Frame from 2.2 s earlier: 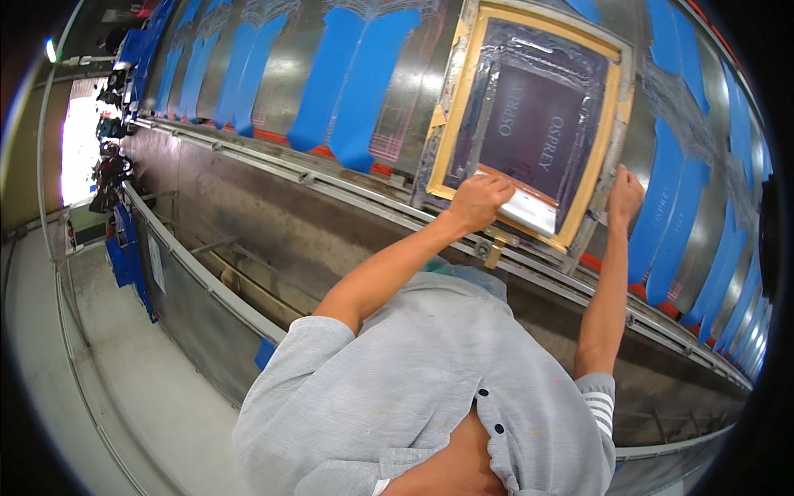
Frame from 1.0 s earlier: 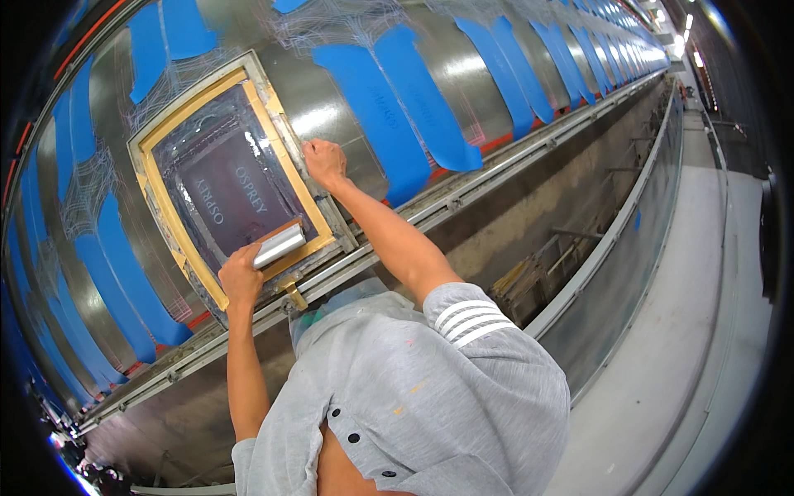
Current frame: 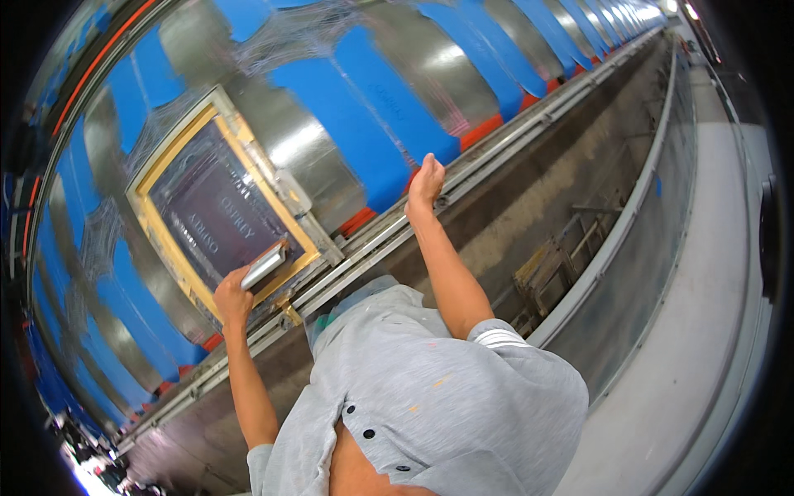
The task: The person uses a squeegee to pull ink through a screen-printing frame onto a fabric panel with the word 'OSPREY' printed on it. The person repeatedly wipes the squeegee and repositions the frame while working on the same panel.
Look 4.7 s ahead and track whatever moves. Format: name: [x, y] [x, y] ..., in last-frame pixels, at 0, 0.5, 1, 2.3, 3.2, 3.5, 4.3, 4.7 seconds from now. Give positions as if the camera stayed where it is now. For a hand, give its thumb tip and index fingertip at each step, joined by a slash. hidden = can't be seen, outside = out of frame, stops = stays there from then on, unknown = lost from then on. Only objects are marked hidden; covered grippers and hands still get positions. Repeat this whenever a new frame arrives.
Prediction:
screen-printing frame with yellow tape: [223, 211] [254, 209] [240, 216] [240, 216] [240, 216] [240, 216] [229, 213] [238, 208]
metal-handled squeegee: [258, 269] [319, 271] [262, 173] [290, 238] [317, 275] [306, 261] [294, 267] [285, 276]
left hand: [244, 285]/[251, 265] [310, 290]/[307, 268] [245, 191]/[252, 176] [277, 252]/[279, 231] [308, 292]/[306, 277] [295, 276]/[294, 261] [282, 283]/[281, 265] [274, 294]/[272, 277]
right hand: [432, 150]/[431, 153] [338, 145]/[340, 144] [300, 135]/[300, 114] [315, 224]/[300, 219] [340, 275]/[329, 263] [328, 156]/[334, 137] [327, 135]/[337, 148] [332, 134]/[340, 142]

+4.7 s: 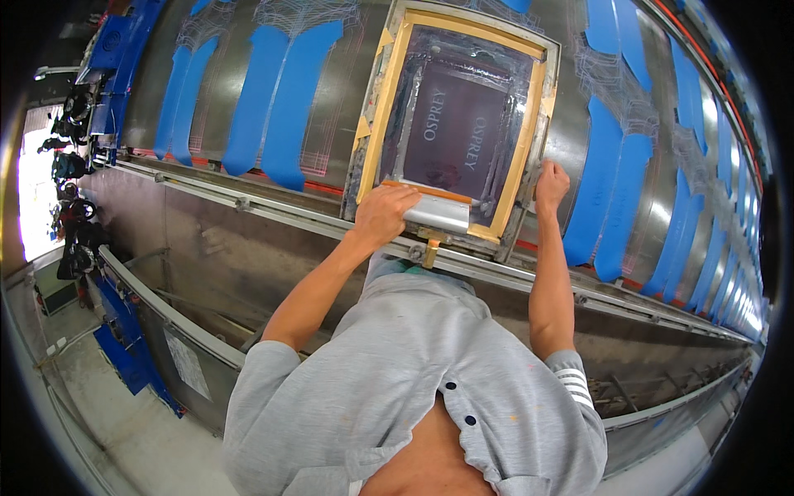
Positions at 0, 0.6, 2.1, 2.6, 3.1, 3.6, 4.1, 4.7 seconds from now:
screen-printing frame with yellow tape: [457, 124] [436, 129] [443, 135] [443, 135] [443, 135] [443, 123] [420, 108] [392, 107]
metal-handled squeegee: [426, 207] [432, 145] [441, 161] [456, 104] [422, 218] [431, 202] [404, 193] [361, 196]
left hand: [399, 209]/[415, 196] [411, 148]/[430, 138] [414, 161]/[436, 150] [421, 106]/[443, 103] [398, 219]/[416, 206] [408, 204]/[426, 192] [374, 199]/[395, 184] [334, 197]/[354, 184]
right hand: [546, 157]/[541, 167] [534, 162]/[529, 171] [472, 179]/[463, 157] [481, 122]/[479, 117] [445, 238]/[444, 217] [538, 150]/[536, 158] [516, 143]/[512, 151] [483, 133]/[478, 142]

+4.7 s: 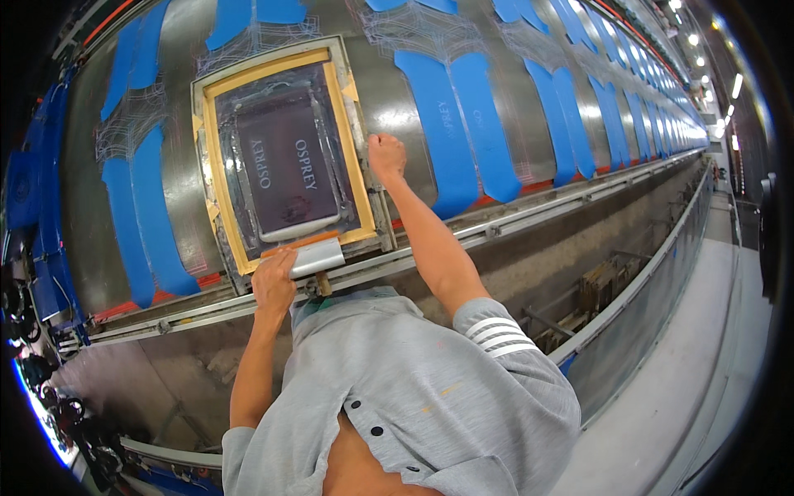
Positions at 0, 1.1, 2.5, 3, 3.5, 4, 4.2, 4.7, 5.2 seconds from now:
screen-printing frame with yellow tape: [283, 159] [345, 175] [345, 175] [345, 175] [369, 145] [266, 188] [265, 186] [249, 191] [227, 217]
metal-handled squeegee: [304, 257] [356, 241] [328, 133] [399, 300] [403, 251] [288, 295] [289, 297] [244, 208] [231, 152]
left hand: [283, 271]/[292, 250] [341, 255]/[351, 235] [304, 149]/[320, 131] [379, 314]/[389, 294] [377, 265]/[385, 247] [269, 308]/[275, 288] [272, 312]/[278, 292] [231, 227]/[239, 205] [214, 169]/[228, 149]
right hand: [375, 132]/[376, 142] [392, 241]/[378, 228] [360, 137]/[346, 125] [447, 247]/[450, 214] [470, 128]/[470, 139] [361, 164]/[367, 171] [363, 159]/[369, 164] [359, 154]/[368, 157] [254, 149]/[251, 139]

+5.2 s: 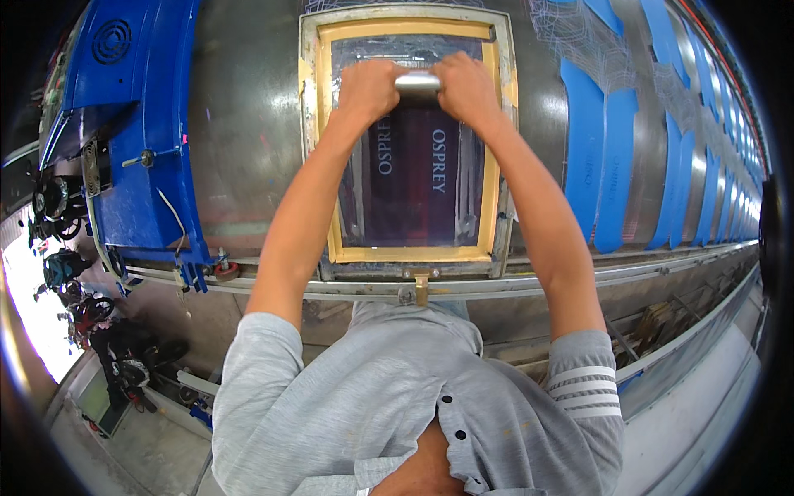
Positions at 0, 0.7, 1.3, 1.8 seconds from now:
metal-handled squeegee: [413, 82] [412, 76] [409, 179] [409, 181]
left hand: [389, 89]/[409, 77] [383, 83]/[402, 74] [384, 181]/[402, 169] [385, 184]/[403, 168]
right hand: [442, 90]/[439, 79] [443, 85]/[438, 77] [439, 181]/[436, 174] [435, 189]/[432, 177]

